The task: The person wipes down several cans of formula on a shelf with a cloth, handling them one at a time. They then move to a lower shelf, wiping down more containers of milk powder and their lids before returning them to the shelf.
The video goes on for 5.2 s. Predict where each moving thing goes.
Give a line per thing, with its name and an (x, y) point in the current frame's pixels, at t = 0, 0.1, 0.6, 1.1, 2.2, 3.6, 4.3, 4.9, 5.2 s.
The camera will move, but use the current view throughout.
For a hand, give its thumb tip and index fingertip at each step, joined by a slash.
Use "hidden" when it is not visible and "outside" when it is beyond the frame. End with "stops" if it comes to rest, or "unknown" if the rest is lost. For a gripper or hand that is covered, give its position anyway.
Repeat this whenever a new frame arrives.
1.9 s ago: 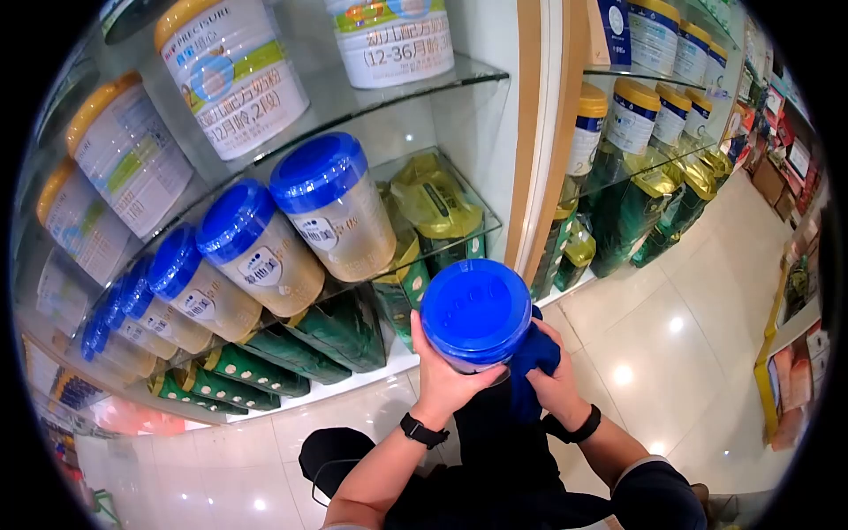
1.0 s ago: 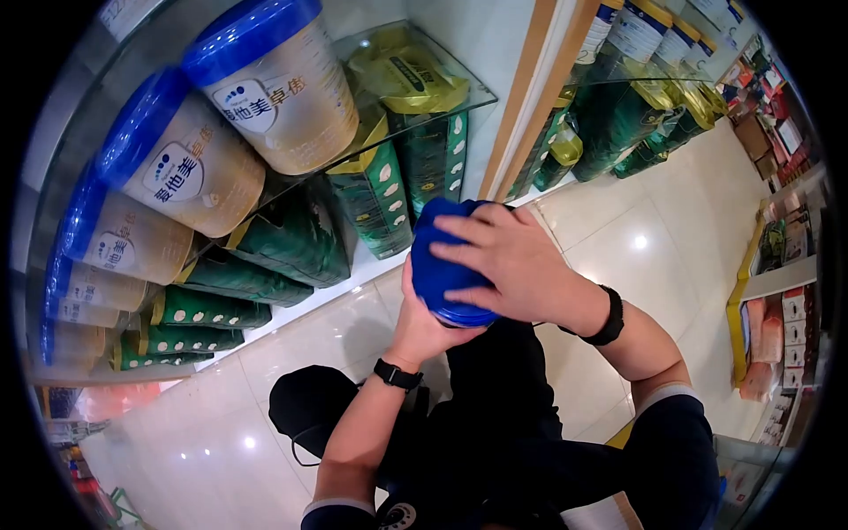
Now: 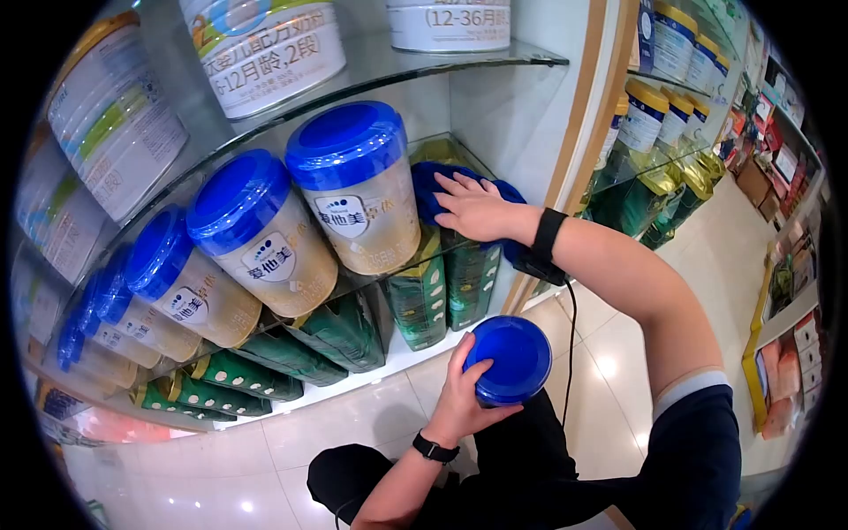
blue cleaning cloth: (444, 189) (449, 195) (453, 204) (495, 220) (560, 331) (512, 262) (501, 260) (504, 255) (456, 313)
gold formula can with blue lid: (507, 363) (498, 363) (478, 356) (513, 363) (640, 247) (524, 137) (461, 134) (416, 145) (416, 145)
left hand: (516, 406)/(491, 358) (511, 405)/(484, 359) (496, 402)/(468, 355) (512, 404)/(486, 358) (554, 316)/(460, 195) (479, 248)/(446, 195) (472, 264)/(449, 213) (189, 317)/(136, 330) (252, 322)/(171, 319)
right hand: (437, 222)/(432, 196) (432, 209)/(427, 187) (458, 224)/(448, 203) (527, 243)/(500, 223) (543, 308)/(551, 243) (485, 212)/(528, 164) (478, 198)/(517, 161) (482, 195)/(511, 160) (444, 283)/(459, 241)

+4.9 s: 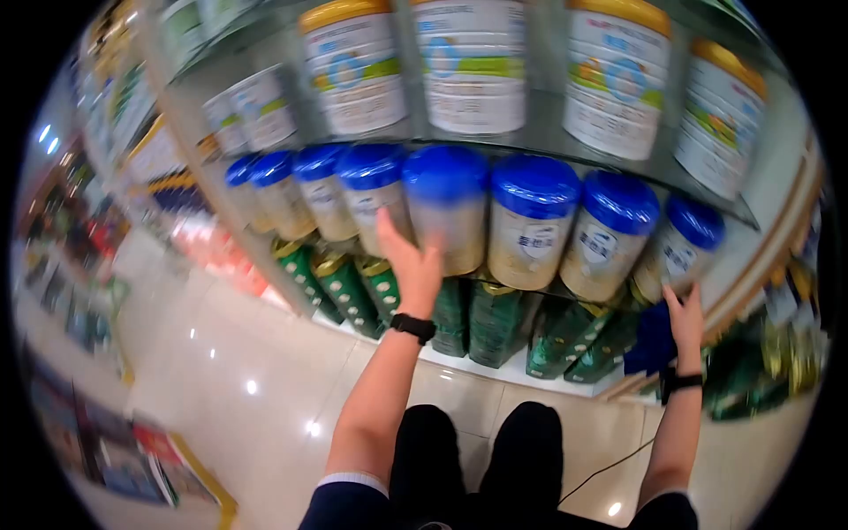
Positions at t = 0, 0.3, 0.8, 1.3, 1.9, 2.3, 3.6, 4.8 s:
blue cleaning cloth: (653, 339) (619, 352) (515, 316) (516, 326) (604, 295) (630, 295) (578, 388) (586, 323)
gold formula can with blue lid: (608, 236) (608, 236) (608, 236) (608, 236) (603, 230) (607, 240) (542, 342) (520, 364)
left hand: (438, 232)/(381, 209) (472, 268)/(412, 222) (470, 263)/(410, 224) (466, 261)/(416, 220) (458, 263)/(414, 224) (525, 314)/(539, 312) (493, 332)/(534, 331) (479, 343)/(517, 344)
right hand: (666, 288)/(694, 275) (626, 329)/(648, 308) (523, 284)/(569, 252) (525, 289)/(563, 253) (606, 233)/(637, 194) (622, 248)/(642, 206) (571, 372)/(599, 305) (604, 311)/(599, 283)

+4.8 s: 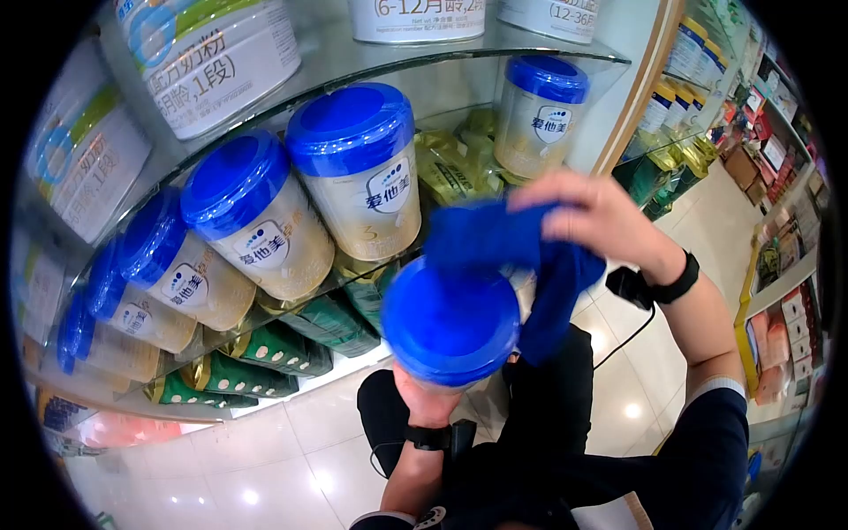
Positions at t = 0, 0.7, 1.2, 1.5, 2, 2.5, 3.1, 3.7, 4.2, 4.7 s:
blue cleaning cloth: (527, 258) (450, 166) (471, 185) (535, 290) (555, 330) (569, 301) (526, 255) (503, 238) (592, 160) (597, 157)
gold formula can with blue lid: (450, 325) (379, 388) (395, 369) (422, 359) (512, 214) (529, 184) (503, 141) (503, 113) (506, 116) (509, 118)
left hand: (402, 344)/(436, 313) (367, 383)/(392, 353) (372, 368)/(399, 338) (380, 357)/(414, 325) (424, 268)/(457, 237) (434, 239)/(485, 219) (450, 206)/(474, 198) (484, 204)/(438, 172) (481, 194)/(428, 157) (474, 185)/(427, 156)
right hand: (540, 231)/(513, 202) (412, 165)/(401, 142) (462, 226)/(432, 198) (555, 259)/(531, 269) (523, 298)/(542, 200) (536, 263)/(550, 177) (496, 209)/(538, 142) (470, 186)/(524, 131) (556, 110)/(566, 75) (568, 106)/(563, 73)

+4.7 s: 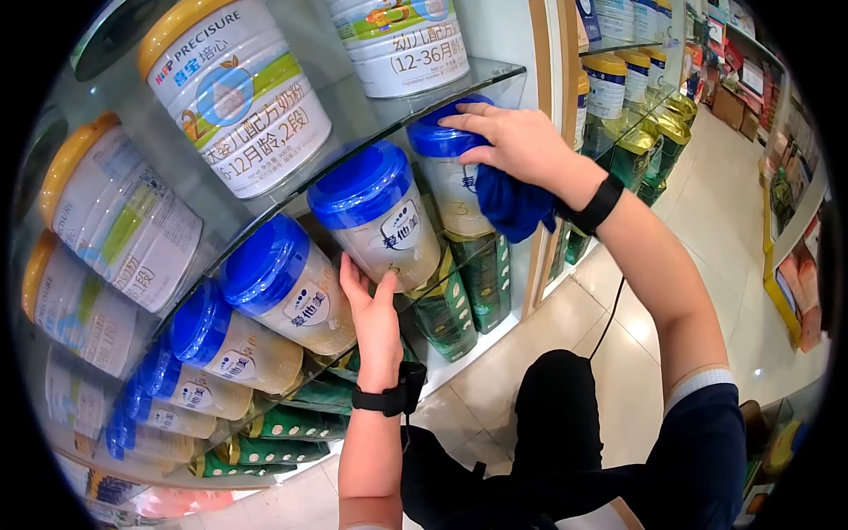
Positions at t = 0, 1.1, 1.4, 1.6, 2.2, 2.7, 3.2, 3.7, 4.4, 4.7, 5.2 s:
blue cleaning cloth: (513, 201) (417, 347) (336, 358) (338, 337) (351, 364) (384, 433) (404, 462) (270, 267) (311, 311) (344, 363) (324, 299)
gold formula can with blue lid: (375, 219) (296, 287) stops
gold formula can with blue lid: (289, 286) (289, 286) (289, 286) (295, 292) (322, 295) (368, 335) (374, 398) (340, 461) (342, 473) (342, 473) (345, 455)
left hand: (390, 275)/(350, 253) (370, 383)/(354, 366) (347, 387)/(335, 371) (345, 389)/(340, 376) (314, 384)/(333, 357) (315, 389)/(350, 349) (326, 439)/(341, 406) (319, 485)/(333, 455) (328, 483)/(339, 456) (324, 486)/(341, 455) (321, 482)/(344, 446)
right hand: (464, 157)/(448, 121) (372, 293)/(326, 237) (282, 317)/(241, 246) (276, 307)/(258, 249) (302, 327)/(274, 271) (380, 419)/(324, 374) (389, 460)/(336, 392) (278, 286)/(272, 266) (343, 328)/(319, 330) (347, 337)/(319, 328) (328, 319)/(317, 297)

